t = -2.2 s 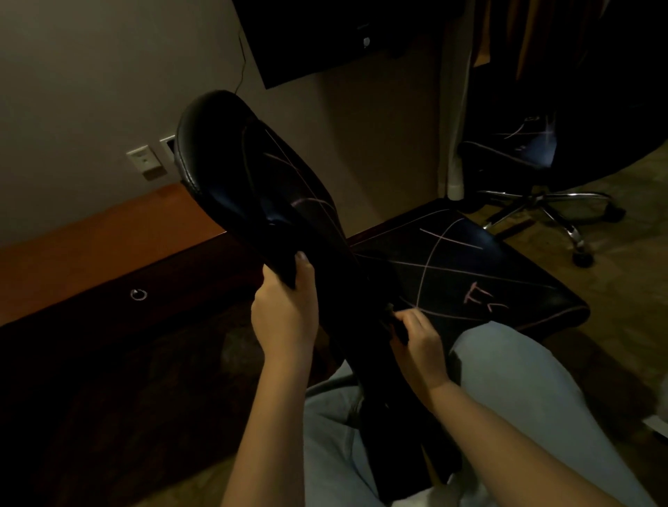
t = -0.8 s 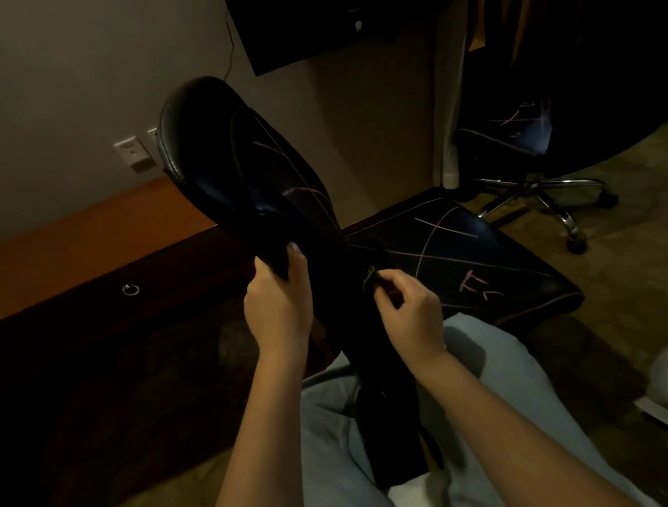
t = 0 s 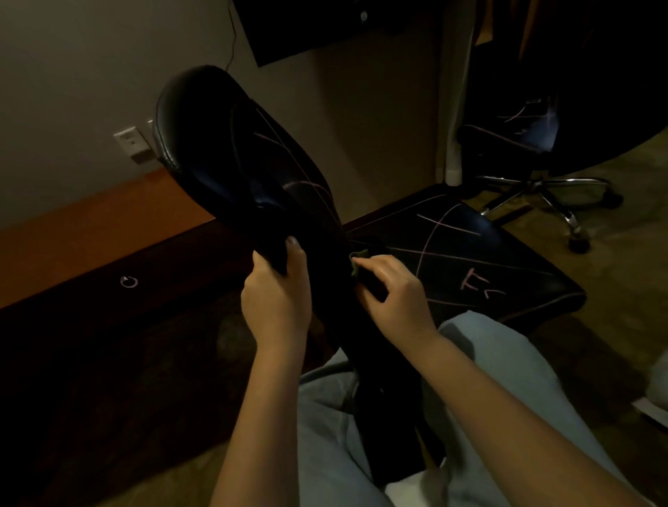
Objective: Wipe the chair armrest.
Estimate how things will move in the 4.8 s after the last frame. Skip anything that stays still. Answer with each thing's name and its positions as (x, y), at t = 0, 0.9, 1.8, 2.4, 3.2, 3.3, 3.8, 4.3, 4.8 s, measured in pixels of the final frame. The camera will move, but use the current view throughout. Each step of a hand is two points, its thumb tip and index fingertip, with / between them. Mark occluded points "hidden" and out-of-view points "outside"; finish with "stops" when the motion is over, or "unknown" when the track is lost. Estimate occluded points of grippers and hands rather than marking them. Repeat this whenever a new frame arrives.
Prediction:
black office chair with pink stitching: (360, 245) (362, 239) (364, 244) (365, 247) (365, 249) (365, 249) (367, 253) (372, 252) (375, 258)
dark green cloth: (360, 270) (353, 269) (360, 276) (399, 330) (396, 348) (395, 345) (387, 312) (390, 336) (391, 336)
left hand: (287, 234)/(279, 248) (288, 236)/(277, 244) (285, 234)/(276, 247) (286, 235)/(277, 244) (286, 234)/(282, 251) (286, 235)/(279, 247) (290, 239)/(280, 247) (289, 236)/(280, 244) (352, 297)/(325, 304)
right hand: (358, 285)/(355, 257) (359, 281)/(351, 249) (358, 287)/(355, 265) (394, 332)/(390, 328) (392, 349)/(386, 344) (390, 345)/(387, 340) (385, 305)/(380, 307) (387, 338)/(387, 334) (388, 335)/(389, 335)

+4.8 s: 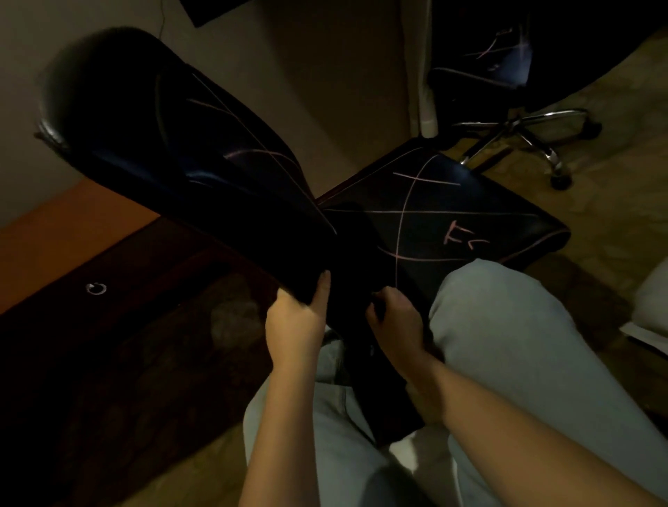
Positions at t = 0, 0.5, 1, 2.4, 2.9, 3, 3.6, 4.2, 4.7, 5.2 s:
black office chair with pink stitching: (344, 225) (341, 232) (342, 231) (344, 232) (342, 231) (341, 229) (345, 249) (326, 193) (333, 201) (330, 199)
dark green cloth: (376, 303) (372, 319) (377, 308) (370, 331) (370, 337) (368, 335) (199, 133) (225, 181) (210, 157) (196, 174)
left hand: (324, 270)/(300, 282) (318, 277)/(298, 287) (317, 277)/(298, 286) (316, 280)/(295, 284) (315, 280)/(294, 284) (316, 279)/(291, 281) (170, 202)/(196, 202) (111, 139)/(133, 162) (109, 145)/(140, 172) (101, 141)/(131, 172)
right hand: (372, 303)/(373, 302) (365, 319)/(364, 322) (368, 306)/(368, 302) (365, 332)/(359, 325) (370, 337)/(361, 336) (368, 337)/(359, 334) (214, 121)/(192, 83) (224, 216)/(236, 208) (234, 174)/(209, 159) (211, 196)/(174, 166)

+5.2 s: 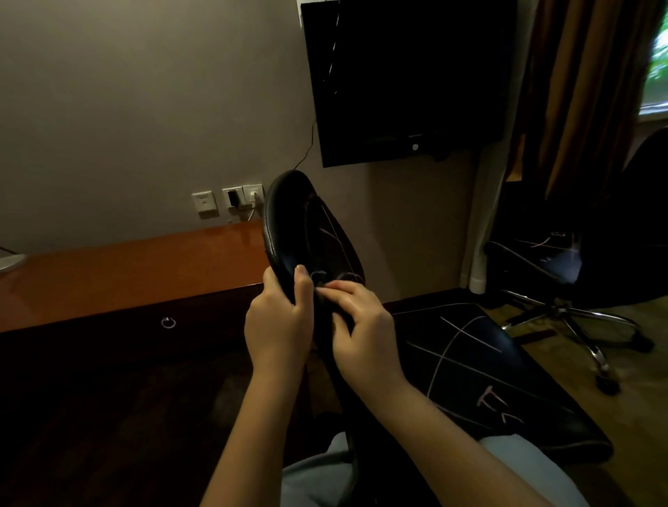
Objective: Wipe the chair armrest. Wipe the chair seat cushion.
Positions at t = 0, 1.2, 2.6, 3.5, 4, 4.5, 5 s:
black office chair with pink stitching: (402, 335) (391, 345) (402, 351) stops
dark green cloth: (332, 293) (419, 403) (490, 479) (528, 495) outside outside outside
left hand: (299, 263)/(292, 276) (348, 383)/(325, 358) (423, 489)/(416, 461) (502, 491)/(510, 486) outside outside/(468, 505) outside
right hand: (334, 309)/(321, 284) (432, 415)/(416, 393) (508, 494)/(493, 465) outside/(536, 496) outside outside outside

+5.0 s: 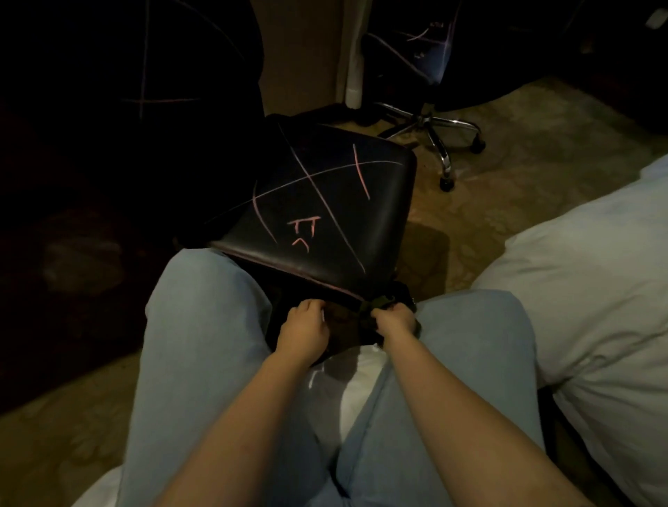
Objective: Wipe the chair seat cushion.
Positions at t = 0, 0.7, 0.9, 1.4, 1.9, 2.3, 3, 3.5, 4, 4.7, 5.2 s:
dark green cloth: (378, 312) (372, 297) (386, 300) (362, 286) (379, 298) (339, 287) (383, 287) (356, 279) (363, 281) (383, 289) (346, 282)
left hand: (321, 316)/(323, 299) (330, 316)/(333, 290) (329, 320)/(334, 292) (337, 321)/(342, 297) (329, 322)/(336, 293) (323, 312)/(323, 296) (323, 314)/(325, 291) (326, 316)/(330, 299) (318, 313)/(319, 293) (322, 313)/(323, 293) (323, 313)/(326, 297)
right hand: (375, 315)/(380, 311) (378, 301)/(382, 289) (387, 305)/(391, 300) (355, 297)/(354, 291) (377, 305)/(378, 298) (334, 296)/(334, 291) (378, 288)/(380, 282) (355, 290)/(351, 283) (359, 288)/(357, 282) (380, 293)/(378, 292) (344, 284)/(346, 278)

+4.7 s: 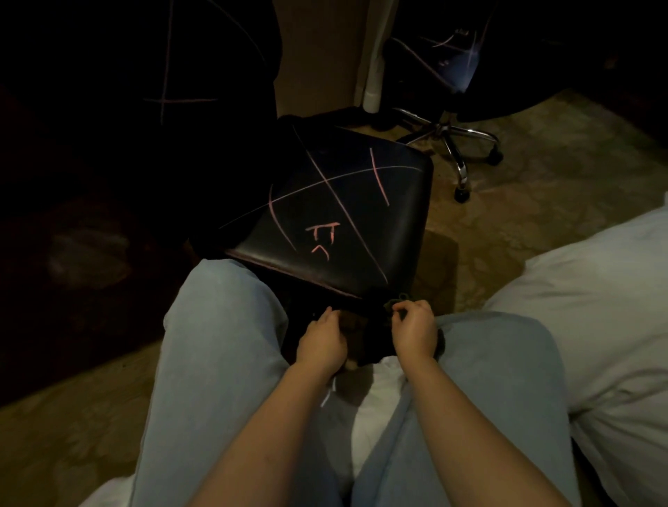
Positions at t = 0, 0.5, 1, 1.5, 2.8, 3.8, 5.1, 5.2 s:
dark green cloth: (401, 306) (362, 297) (387, 300) (364, 294) (404, 310) (402, 306) (361, 302) (364, 303)
right hand: (397, 311)/(396, 309) (361, 299)/(362, 293) (386, 304)/(386, 292) (361, 308)/(360, 288) (394, 308)/(402, 305) (398, 308)/(400, 298) (357, 301)/(356, 291) (362, 304)/(359, 293)

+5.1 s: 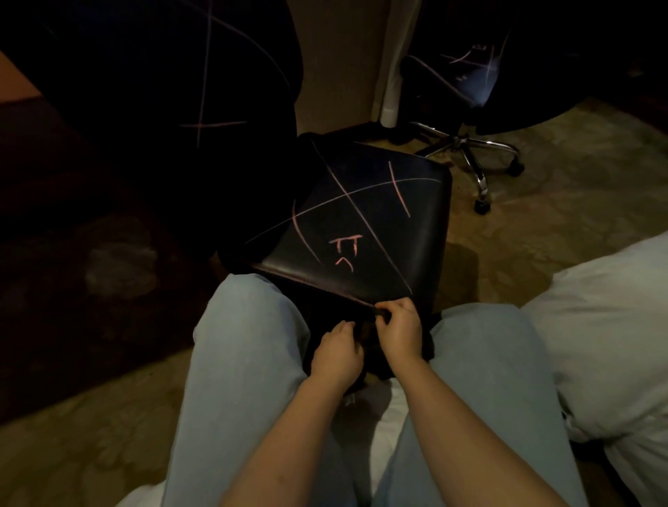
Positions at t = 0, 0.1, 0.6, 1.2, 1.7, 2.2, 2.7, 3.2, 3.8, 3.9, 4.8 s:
dark green cloth: (384, 315) (387, 316) (410, 320) (400, 321) (381, 312) (403, 323) (379, 309) (417, 322) (382, 301) (398, 302) (394, 285)
right hand: (380, 314)/(379, 304) (385, 317)/(382, 305) (406, 322)/(405, 312) (399, 322)/(395, 311) (378, 311)/(378, 301) (402, 324)/(398, 314) (377, 306)/(377, 295) (417, 322)/(411, 308) (383, 301)/(380, 287) (398, 300)/(397, 287) (401, 293)/(396, 276)

